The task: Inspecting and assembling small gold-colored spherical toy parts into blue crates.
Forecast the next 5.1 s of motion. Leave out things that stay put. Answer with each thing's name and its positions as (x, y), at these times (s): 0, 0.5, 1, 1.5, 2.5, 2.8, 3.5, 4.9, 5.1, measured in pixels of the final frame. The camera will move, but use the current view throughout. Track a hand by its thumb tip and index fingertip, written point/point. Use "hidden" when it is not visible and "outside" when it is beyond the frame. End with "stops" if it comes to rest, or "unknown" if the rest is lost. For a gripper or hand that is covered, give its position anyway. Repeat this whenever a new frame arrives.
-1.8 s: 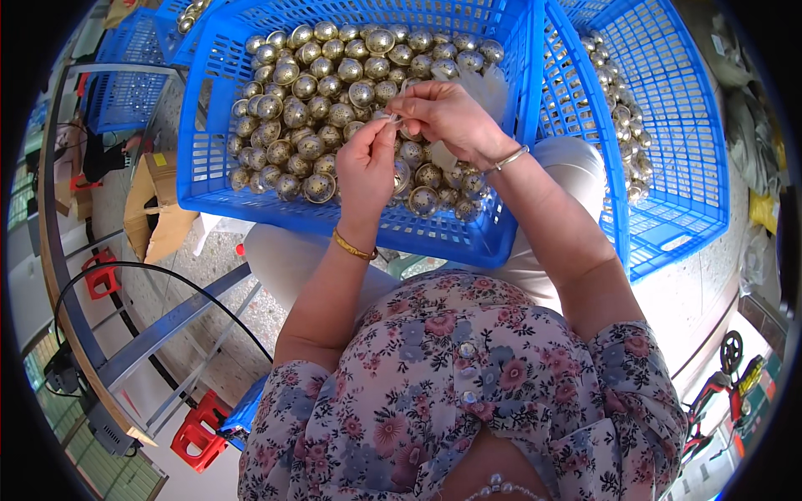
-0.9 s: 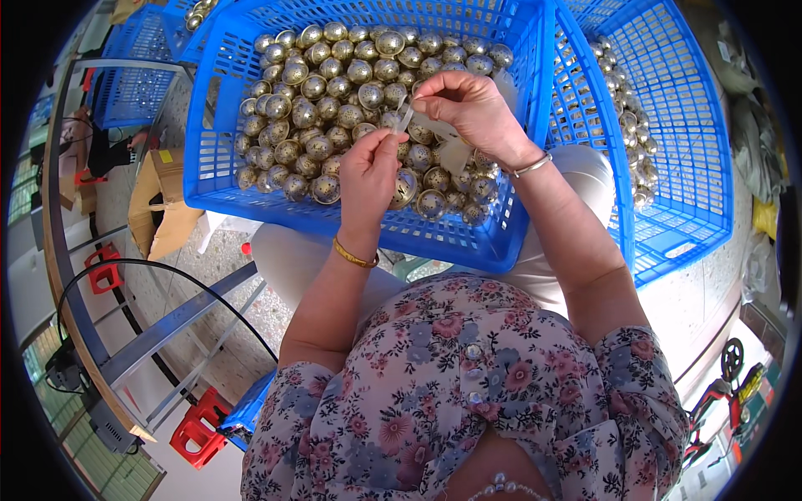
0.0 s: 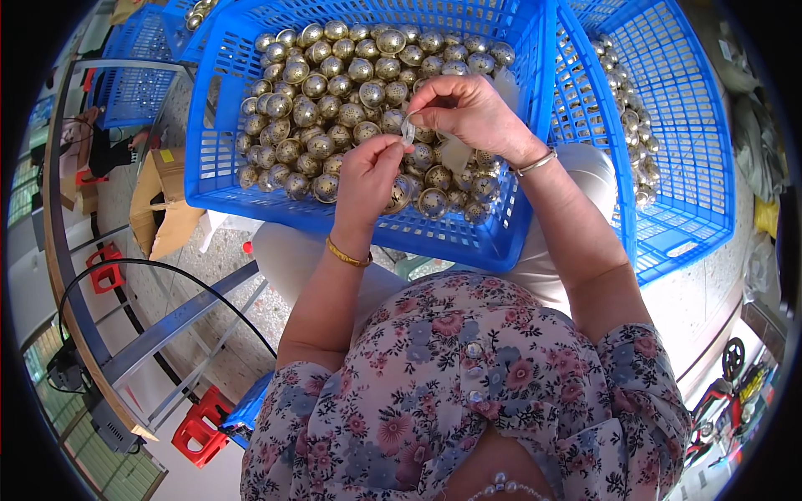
gold perforated ball: (393, 194) (400, 168) (400, 172) (399, 175) (419, 155) (443, 161) (414, 139) stops
short sheer ribbon strip: (407, 130) (408, 127) (404, 127) (412, 126) (402, 133) (421, 133) (392, 114) (401, 106) (405, 105)
left hand: (398, 147)/(409, 149) (408, 133)/(406, 128) (401, 135)/(400, 134) (404, 137)/(408, 140) (399, 126)/(398, 119) (415, 149)/(416, 134) (390, 109)/(393, 105) (396, 113)/(394, 103) (400, 115)/(398, 109)
right hand: (416, 117)/(411, 112) (419, 128)/(414, 120) (421, 140)/(410, 117) (427, 112)/(429, 113) (417, 132)/(423, 123) (423, 152)/(440, 102) (405, 121)/(404, 104) (411, 111)/(411, 117) (412, 111)/(411, 116)

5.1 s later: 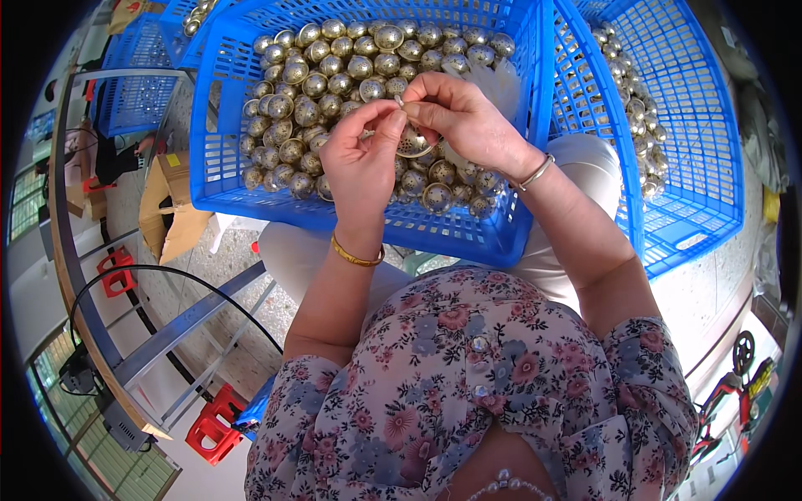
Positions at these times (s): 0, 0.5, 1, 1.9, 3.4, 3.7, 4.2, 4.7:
gold perforated ball: (414, 135) (417, 135) (443, 125) hidden hidden hidden hidden hidden
short sheer ribbon strip: (400, 103) (389, 115) (401, 116) hidden hidden hidden hidden hidden
bundle of sheer cream ribbons: (487, 100) (487, 100) (487, 100) (487, 100) (463, 112) (459, 113) (459, 108) (461, 105)
left hand: (396, 112)/(394, 107) (369, 106)/(371, 107) (372, 114)/(375, 116) (368, 130)/(371, 127) (429, 141)/(423, 143) (440, 113)/(438, 110) (421, 112)/(421, 111) (459, 132)/(459, 118)
right hand: (407, 108)/(407, 113) (410, 112)/(399, 108) (435, 112)/(429, 110) (645, 55)/(646, 46) (457, 122)/(452, 115) (450, 118)/(451, 116) (471, 146)/(470, 143) (463, 97)/(458, 87)

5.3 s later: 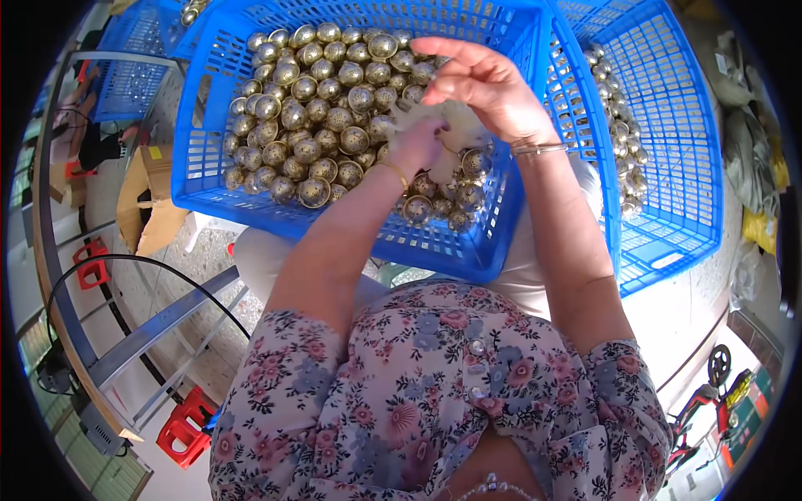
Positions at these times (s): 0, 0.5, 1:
bundle of sheer cream ribbons: (441, 128) (463, 136) (463, 136)
left hand: (441, 137)/(446, 129) (331, 128)/(358, 127) (370, 142)/(370, 138)
right hand: (442, 86)/(417, 47) (407, 150)/(366, 109) (392, 164)/(374, 114)

